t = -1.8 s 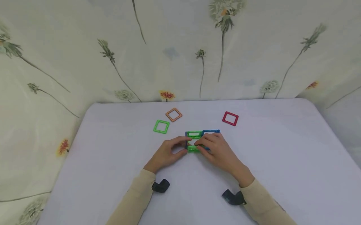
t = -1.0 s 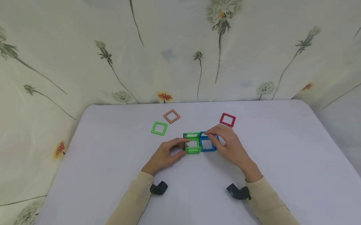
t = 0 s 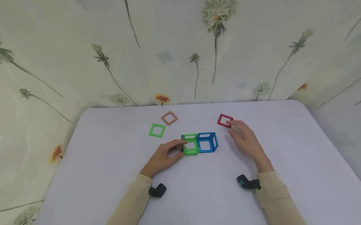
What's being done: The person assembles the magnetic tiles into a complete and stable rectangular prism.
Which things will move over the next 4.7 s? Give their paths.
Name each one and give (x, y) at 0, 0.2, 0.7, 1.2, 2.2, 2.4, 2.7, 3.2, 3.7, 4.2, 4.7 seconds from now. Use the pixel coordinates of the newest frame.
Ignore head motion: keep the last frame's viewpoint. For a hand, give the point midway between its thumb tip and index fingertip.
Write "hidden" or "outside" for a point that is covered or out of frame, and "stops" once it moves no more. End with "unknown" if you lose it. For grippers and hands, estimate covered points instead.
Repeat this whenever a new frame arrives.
red and green square magnetic tile: (225, 121) (225, 120) (225, 121) (226, 122) (229, 126) (230, 127) (230, 129) (229, 130) (228, 128) (231, 128) (232, 126)
right hand: (233, 126) (232, 128) (231, 130) (232, 130) (232, 132) (232, 132) (233, 133) (233, 134) (235, 131) (240, 126) (242, 123)

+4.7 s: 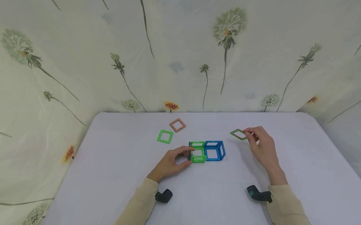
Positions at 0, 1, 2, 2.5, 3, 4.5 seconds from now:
red and green square magnetic tile: (239, 134) (235, 137) (225, 145) (221, 150) (218, 152) (215, 155)
right hand: (250, 132) (246, 134) (235, 141) (230, 145) (228, 148) (224, 152)

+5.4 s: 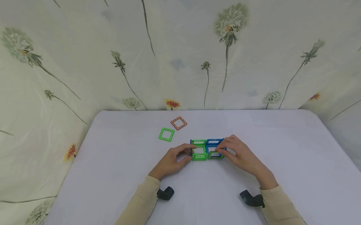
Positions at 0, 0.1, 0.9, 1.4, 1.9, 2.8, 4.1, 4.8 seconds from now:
left hand: (200, 152) (200, 152) (200, 152) (200, 152) (200, 152) (200, 152) (191, 132) (188, 128)
right hand: (224, 151) (224, 151) (224, 151) (223, 151) (223, 152) (225, 148) (232, 154) (229, 155)

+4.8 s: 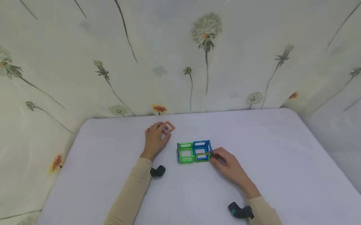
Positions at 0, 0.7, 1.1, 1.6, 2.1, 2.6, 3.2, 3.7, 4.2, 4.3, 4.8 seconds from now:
orange square magnetic tile: (168, 128) (168, 127) (170, 125) (173, 123) (180, 127) (187, 130) (193, 134) (199, 139) (202, 142) (203, 143) (204, 145)
left hand: (176, 131) (175, 131) (177, 130) (179, 129) (185, 133) (192, 136) (197, 140) (202, 145) (205, 148) stops

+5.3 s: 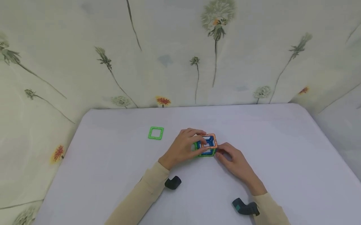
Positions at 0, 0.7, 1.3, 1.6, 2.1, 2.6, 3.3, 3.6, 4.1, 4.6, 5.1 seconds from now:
green square magnetic tile: (156, 133) (156, 133) (156, 133) (156, 133) (156, 133) (156, 134) (163, 135) (168, 135) (172, 137) (176, 139) (182, 140)
left hand: (212, 146) (203, 134) (179, 128) (169, 130) (166, 132) (166, 134) (172, 135) (177, 136) (181, 136) (185, 139) (190, 141)

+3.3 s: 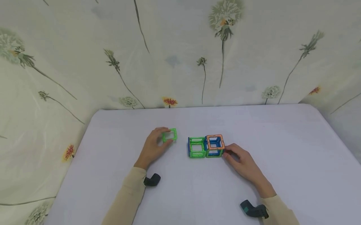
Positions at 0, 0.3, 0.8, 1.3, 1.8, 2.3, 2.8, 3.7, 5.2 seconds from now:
green square magnetic tile: (170, 136) (174, 136) (179, 138) (183, 139) (189, 141) (192, 142) (195, 143) stops
left hand: (179, 135) (183, 136) (187, 137) (191, 140) (197, 141) (200, 142) (203, 143) (205, 143) (205, 147)

